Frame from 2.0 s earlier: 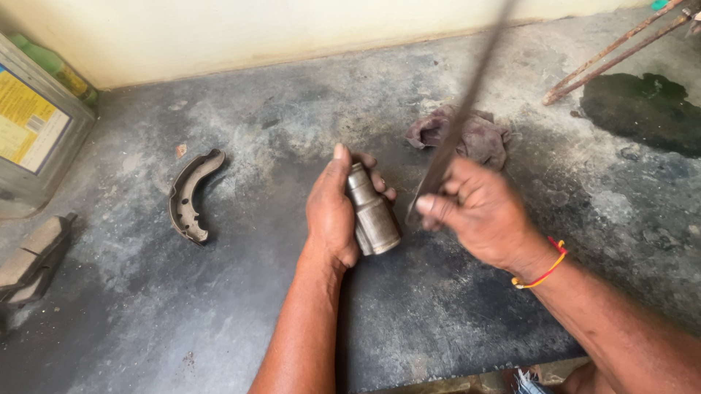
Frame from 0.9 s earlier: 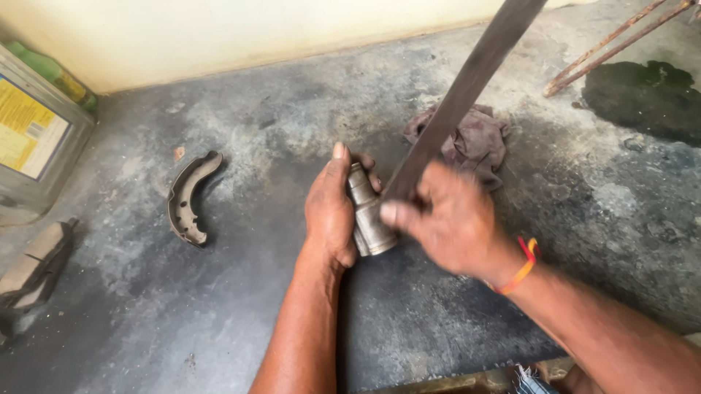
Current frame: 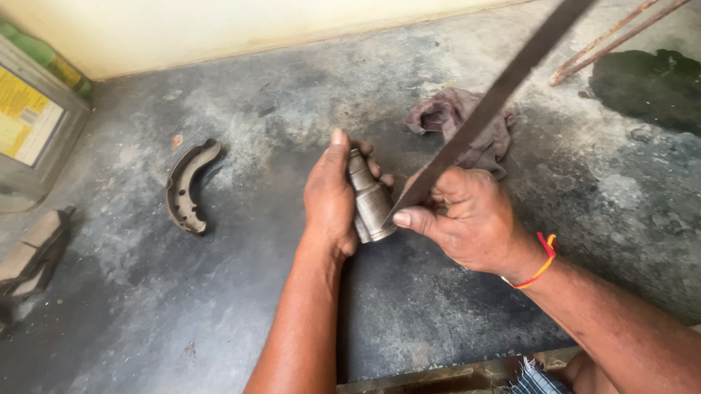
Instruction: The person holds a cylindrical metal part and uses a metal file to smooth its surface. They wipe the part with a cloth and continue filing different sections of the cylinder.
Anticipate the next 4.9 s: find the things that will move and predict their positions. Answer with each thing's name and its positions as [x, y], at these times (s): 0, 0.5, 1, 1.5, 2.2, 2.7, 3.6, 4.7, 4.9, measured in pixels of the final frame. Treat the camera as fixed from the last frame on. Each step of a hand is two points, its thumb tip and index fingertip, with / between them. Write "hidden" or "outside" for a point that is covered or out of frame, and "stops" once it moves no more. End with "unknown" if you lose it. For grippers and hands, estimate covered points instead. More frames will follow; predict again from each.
long flat metal file: [483, 115] [486, 124] [508, 124] [556, 117] [541, 138] [537, 139] [525, 123] [534, 138] [507, 175]
left hand: [336, 132]/[367, 149] [338, 132]/[371, 151] [338, 133]/[369, 152] [369, 144]/[361, 137] [354, 152]/[357, 137] [357, 144]/[359, 138] [365, 143]/[364, 137] stops
right hand: [395, 215]/[392, 193] [391, 229]/[394, 217] [398, 235]/[404, 226] [429, 207]/[427, 197] [420, 217]/[422, 209] [419, 216]/[423, 206] [415, 217]/[416, 208] [414, 215]/[418, 207] [403, 233]/[405, 224]

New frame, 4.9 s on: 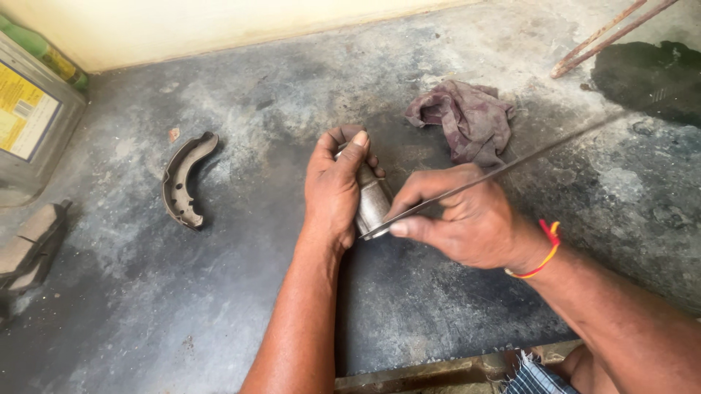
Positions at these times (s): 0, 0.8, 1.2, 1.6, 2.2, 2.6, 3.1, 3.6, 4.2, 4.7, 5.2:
long flat metal file: [506, 167] [484, 194] [528, 163] [526, 163] [526, 120] [522, 114] [524, 112] [525, 121] [544, 115] [562, 202] [553, 250]
right hand: [400, 227]/[403, 218] [408, 225]/[412, 216] [408, 217]/[412, 211] [404, 223]/[408, 216] [406, 212]/[416, 210] [409, 210]/[415, 206] [413, 208]/[417, 203] [400, 220]/[406, 213] [421, 205]/[427, 200] [439, 223]/[446, 217] [428, 242]/[434, 231]

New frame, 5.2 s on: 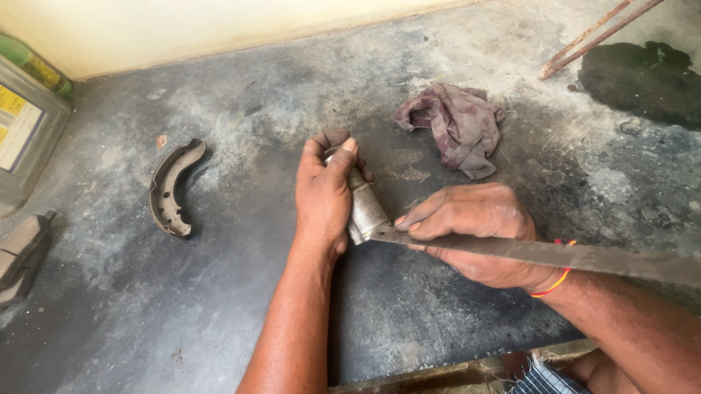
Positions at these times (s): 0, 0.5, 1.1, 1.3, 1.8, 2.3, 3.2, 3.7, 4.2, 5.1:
long flat metal file: [537, 253] [520, 266] [527, 249] [526, 237] [523, 170] [470, 74] [377, 168] stops
crumpled purple-grey cloth: [453, 124] [453, 124] [453, 124] [453, 124] [453, 124] [453, 124] [452, 121] [388, 192] [398, 185] [394, 206]
left hand: [352, 142]/[348, 136] [353, 144]/[349, 136] [354, 143]/[348, 135] [353, 143]/[348, 135] [351, 143]/[346, 135] [349, 142]/[342, 132] [345, 141]/[340, 132] [344, 142]/[338, 134] [345, 139]/[336, 130] [342, 138]/[329, 131]
right hand: [416, 247]/[420, 236] [406, 249]/[411, 242] [403, 239]/[411, 239] [414, 239]/[419, 231] [433, 201]/[440, 203] [476, 175]/[491, 189] [478, 139]/[478, 133] [368, 263]/[346, 246] [382, 239]/[377, 238] [358, 277]/[349, 268]

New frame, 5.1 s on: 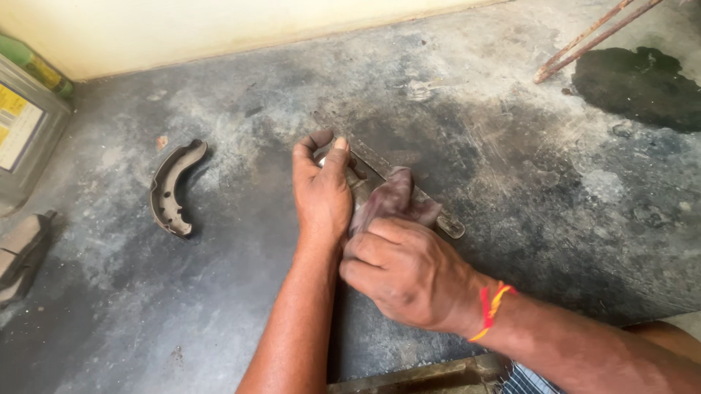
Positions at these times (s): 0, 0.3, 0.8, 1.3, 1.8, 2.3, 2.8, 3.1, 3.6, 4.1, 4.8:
long flat metal file: [383, 170] [383, 170] [383, 170] [374, 178] [386, 190] [397, 127] [461, 113] [443, 114] [436, 117] [441, 117] [443, 117]
crumpled purple-grey cloth: [394, 206] [430, 172] [490, 134] stops
left hand: [342, 138]/[329, 131] [338, 143]/[329, 135] [331, 148]/[322, 129] [335, 151]/[329, 129] [361, 144]/[320, 129] [340, 157]/[318, 127] [346, 154]/[323, 119] [345, 152]/[327, 117] [349, 151]/[329, 114] stops
right hand: [358, 276]/[350, 267] [454, 124]/[450, 129] [399, 220]/[419, 191] [407, 209]/[424, 196] [412, 210]/[416, 180] [419, 174]/[415, 162] [421, 173]/[428, 144] [409, 171]/[417, 147] [401, 175]/[415, 148] [404, 176]/[416, 148] [405, 177]/[419, 143]

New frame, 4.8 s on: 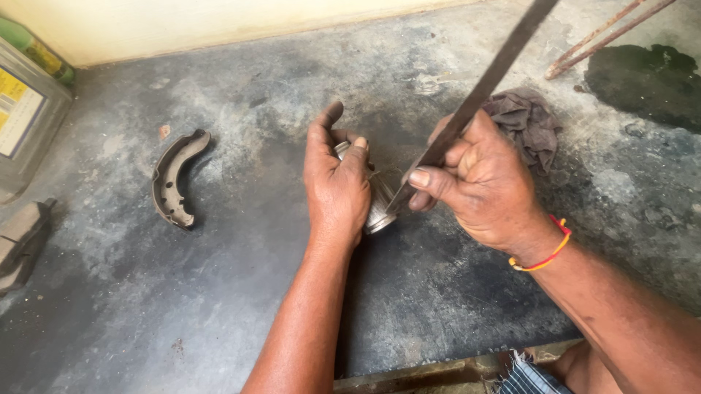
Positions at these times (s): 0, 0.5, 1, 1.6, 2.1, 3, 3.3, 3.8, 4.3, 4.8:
long flat metal file: [471, 105] [463, 110] [458, 113] [474, 106] [475, 109] [490, 103] [494, 106] [507, 196] [551, 286] [531, 294]
left hand: [361, 144]/[336, 105] [360, 147]/[333, 105] [359, 145]/[332, 107] [373, 156]/[337, 104] [373, 156]/[342, 103] [370, 164]/[341, 109] stops
right hand: [416, 171]/[432, 136] [401, 187]/[413, 148] [401, 185]/[409, 150] [422, 185]/[429, 139] [417, 191]/[426, 156] [424, 191]/[436, 160] [427, 184]/[440, 154] [433, 211]/[450, 207] [425, 243]/[425, 244] [412, 253]/[411, 251]

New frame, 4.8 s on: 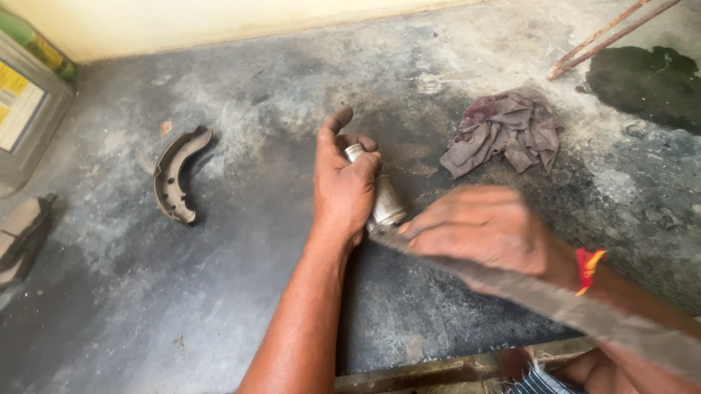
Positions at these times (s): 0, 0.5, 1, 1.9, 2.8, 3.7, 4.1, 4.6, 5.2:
long flat metal file: [537, 295] [546, 299] [534, 284] [525, 182] [527, 164] [546, 155] stops
right hand: [416, 252]/[415, 250] [431, 251]/[429, 250] [427, 241]/[427, 241] [431, 211]/[427, 203] [422, 208]/[423, 199] [439, 200]/[438, 193] [442, 203]/[441, 196] [435, 214]/[436, 202] [433, 210]/[432, 202]

